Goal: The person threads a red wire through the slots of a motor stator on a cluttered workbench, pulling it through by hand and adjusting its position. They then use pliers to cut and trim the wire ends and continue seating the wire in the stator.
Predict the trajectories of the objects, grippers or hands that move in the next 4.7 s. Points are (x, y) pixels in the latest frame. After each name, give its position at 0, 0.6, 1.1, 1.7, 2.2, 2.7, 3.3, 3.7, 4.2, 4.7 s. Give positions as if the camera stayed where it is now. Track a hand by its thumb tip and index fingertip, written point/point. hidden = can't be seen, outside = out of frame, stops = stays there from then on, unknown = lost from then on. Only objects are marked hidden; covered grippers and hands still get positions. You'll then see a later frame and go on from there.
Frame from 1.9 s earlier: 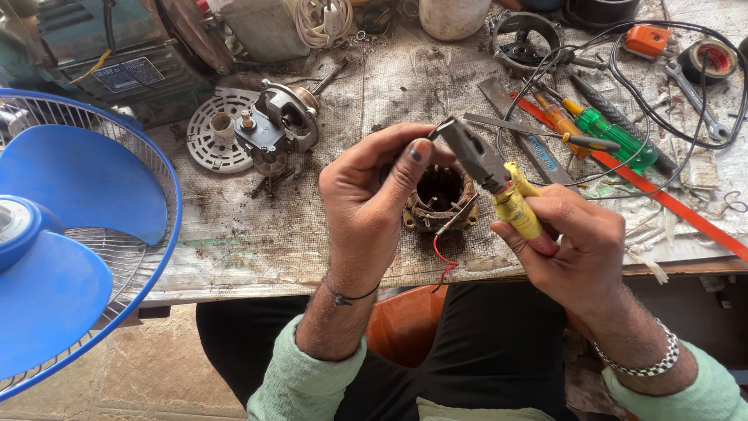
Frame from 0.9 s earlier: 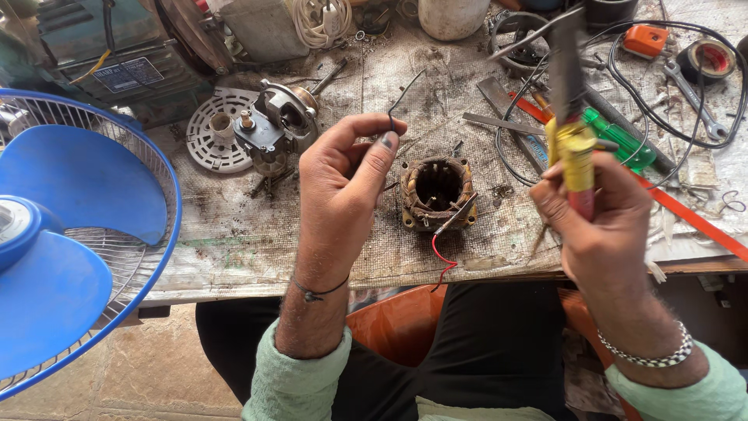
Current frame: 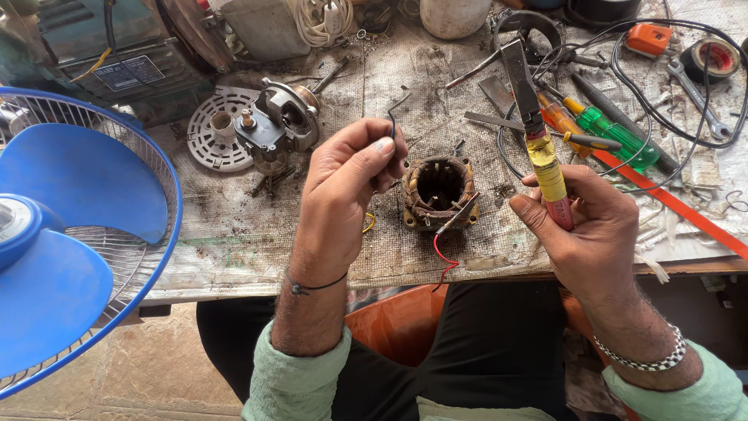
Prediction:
pliers with yellow-taped red handles: (538, 138) (537, 138) (527, 138) (532, 137) (544, 142) (502, 176) (495, 191) (512, 190) (556, 163) (506, 201)
thin black lead wire: (392, 119) (399, 134) (395, 130) (393, 129) (386, 130) (424, 158) (439, 164) (450, 168) (441, 157) hidden
short bent black wire sleeve: (473, 71) (472, 72) (464, 74) (448, 134) stops
left hand: (381, 143)/(401, 144) (369, 153)/(393, 154) (370, 148)/(386, 160) (369, 145)/(382, 159) (369, 146)/(386, 151) (413, 156)/(423, 155) (431, 175)/(440, 170) (436, 175)/(446, 172) (433, 168)/(438, 155) (449, 197)/(450, 181)
right hand: (516, 206)/(530, 182) (518, 205)/(529, 184) (511, 203)/(531, 176) (514, 201)/(538, 173) (520, 206)/(545, 176) (491, 220)/(514, 196) (495, 227)/(509, 199) (505, 225)/(524, 211) (517, 208)/(554, 195) (511, 231)/(523, 214)

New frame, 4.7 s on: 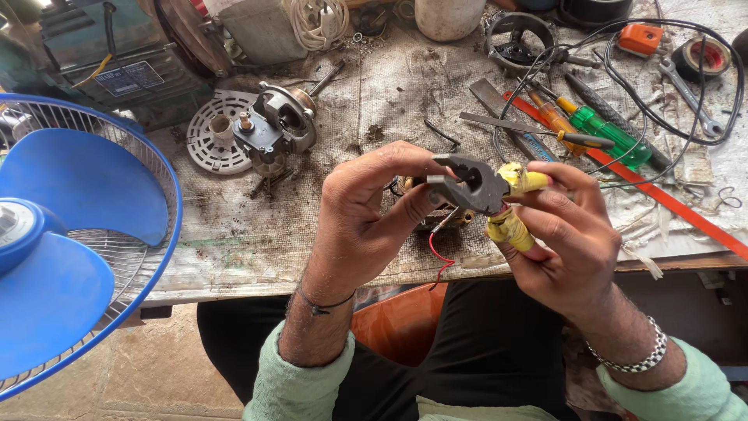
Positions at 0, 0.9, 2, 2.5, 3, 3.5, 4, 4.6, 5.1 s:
pliers with yellow-taped red handles: (500, 199) (499, 210) (515, 199) (507, 196) (497, 198) (499, 202) (575, 132) (491, 199) (490, 210)
thin black lead wire: hidden hidden (458, 175) hidden hidden hidden (436, 155) hidden hidden
left hand: (442, 194)/(443, 179) (450, 201)/(446, 181) (452, 185)/(453, 178) (443, 179)/(459, 157) (430, 185)/(446, 166) (462, 223)/(451, 193) (431, 164)/(442, 160) (434, 191)/(440, 175) (429, 201)/(434, 179)
right hand: (506, 228)/(517, 210) (513, 237)/(521, 216) (499, 225)/(525, 205) (494, 226)/(517, 204) (518, 234)/(514, 203) (517, 236)/(517, 205) (526, 198)/(557, 174) (493, 229)/(511, 209) (503, 234)/(506, 211)

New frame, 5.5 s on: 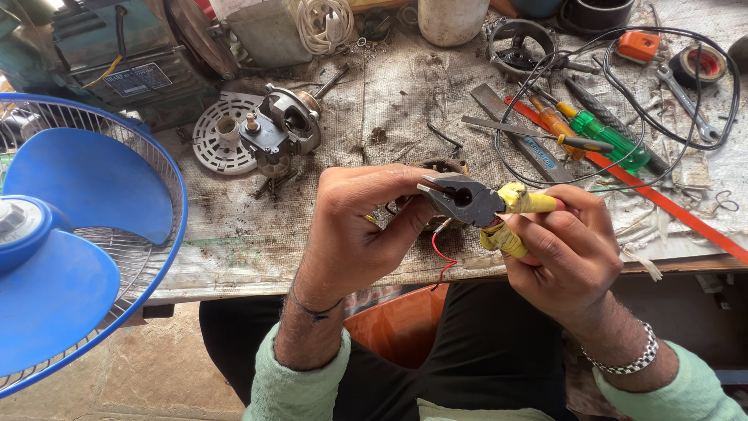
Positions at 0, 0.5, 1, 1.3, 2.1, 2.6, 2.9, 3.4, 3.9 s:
pliers with yellow-taped red handles: (493, 210) (500, 209) (494, 209) (491, 213) (495, 216) (498, 224) (499, 226) (495, 209) (493, 197)
thin black lead wire: hidden hidden (421, 175) (419, 179) (417, 192) (427, 210) (429, 206) hidden hidden
left hand: (437, 201)/(447, 177) (432, 200)/(441, 178) (410, 185)/(413, 175) (411, 187)/(419, 175) (412, 190)/(420, 183) (426, 205)/(426, 201) (430, 210)/(427, 206) (418, 190)/(424, 182) (418, 180)/(418, 163)
right hand: (517, 237)/(511, 212) (507, 228)/(513, 211) (518, 232)/(507, 207) (513, 234)/(508, 212) (515, 230)/(505, 214) (514, 233)/(532, 194) (517, 236)/(526, 204) (513, 229)/(551, 203) (503, 220)/(520, 208)

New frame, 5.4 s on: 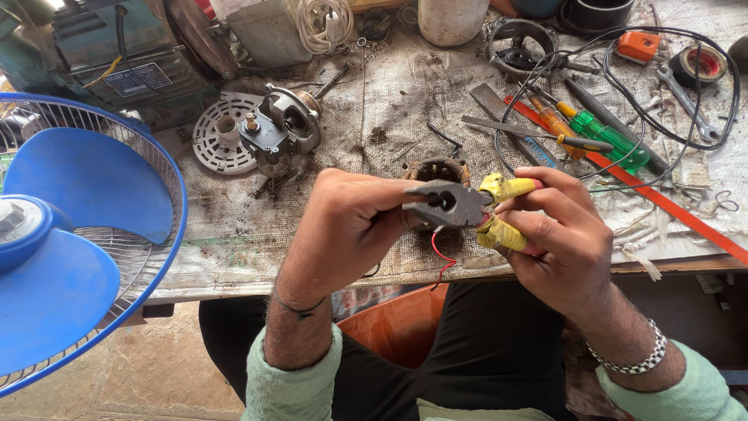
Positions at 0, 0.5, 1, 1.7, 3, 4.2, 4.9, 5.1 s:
pliers with yellow-taped red handles: (484, 210) (491, 215) (490, 225) (490, 212) (484, 208) (484, 213) (489, 213) (494, 207)
thin black lead wire: hidden hidden hidden hidden hidden (443, 183) (412, 258) (413, 248)
left hand: (428, 215)/(435, 194) (438, 218)/(453, 195) (437, 235)/(450, 212) (439, 211)/(455, 189) (417, 207)/(452, 198) (434, 194)/(434, 212) (417, 205)/(439, 214) (435, 208)/(448, 207)
right hand: (510, 227)/(507, 214) (510, 230)/(509, 211) (503, 233)/(504, 215) (506, 231)/(506, 213) (518, 240)/(521, 219) (518, 284)/(491, 268) (508, 270)/(522, 236) (521, 258)/(531, 227)

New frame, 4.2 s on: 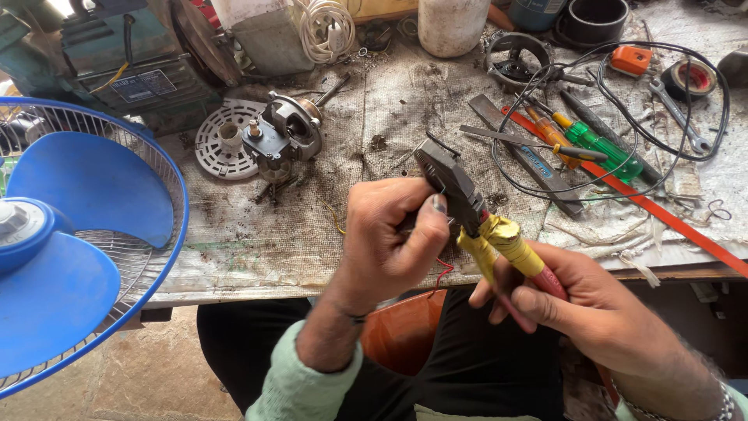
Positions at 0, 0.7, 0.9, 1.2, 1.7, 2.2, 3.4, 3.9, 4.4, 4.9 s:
pliers with yellow-taped red handles: (482, 222) (486, 222) (492, 216) (499, 230) (502, 235) (453, 228) (486, 220) (479, 238) stops
thin black lead wire: (442, 192) (411, 265) (411, 256) (413, 241) (415, 219) (417, 198) (431, 191) (405, 190) stops
left hand: (433, 203)/(433, 220) (416, 213)/(437, 222) (434, 216)/(447, 216) (433, 234)/(453, 216) (444, 250)/(449, 241) (411, 203)/(404, 226) (411, 209)/(422, 189) (396, 206)/(398, 186) (398, 211)/(409, 194) (404, 201)/(412, 197)
right hand: (514, 292)/(489, 276) (505, 278)/(519, 245) (517, 267)/(527, 237) (545, 266)/(526, 228) (522, 245)/(534, 236) (491, 299)/(465, 290) (515, 292)/(494, 282) (499, 307)/(492, 282) (496, 303)/(509, 289) (491, 282)/(499, 267)

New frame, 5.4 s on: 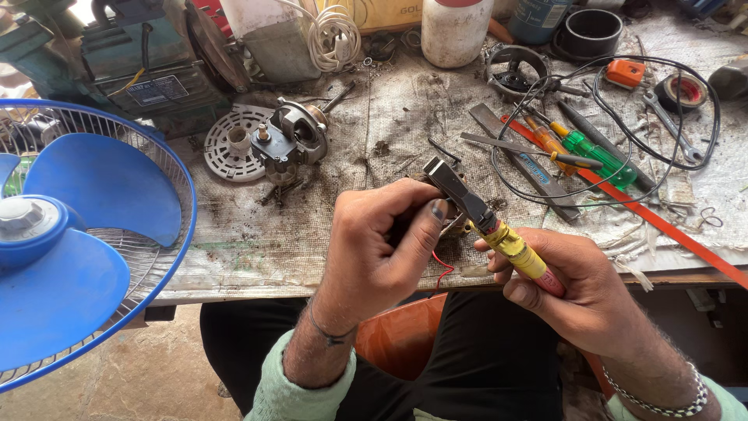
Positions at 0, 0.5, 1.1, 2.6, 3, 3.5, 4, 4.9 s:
pliers with yellow-taped red handles: (491, 226) (490, 225) (452, 266) (474, 213) (467, 249) (535, 226) (549, 177) (514, 205)
thin black lead wire: (445, 196) hidden hidden (430, 183) (413, 191) (395, 200) (374, 199) (414, 171)
left hand: (437, 207)/(444, 203) (440, 212)/(450, 200) (411, 203)/(428, 246) (425, 197)/(424, 173) (414, 230)/(420, 229) (363, 190)/(363, 233) (352, 204)/(371, 221) (416, 185)/(422, 167)
right hand: (507, 287)/(491, 253) (503, 265)/(509, 250) (444, 321)/(432, 294) (482, 301)/(471, 255) (465, 315)/(482, 260) (515, 252)/(497, 271) (523, 271)/(515, 181) (508, 290)/(519, 244)

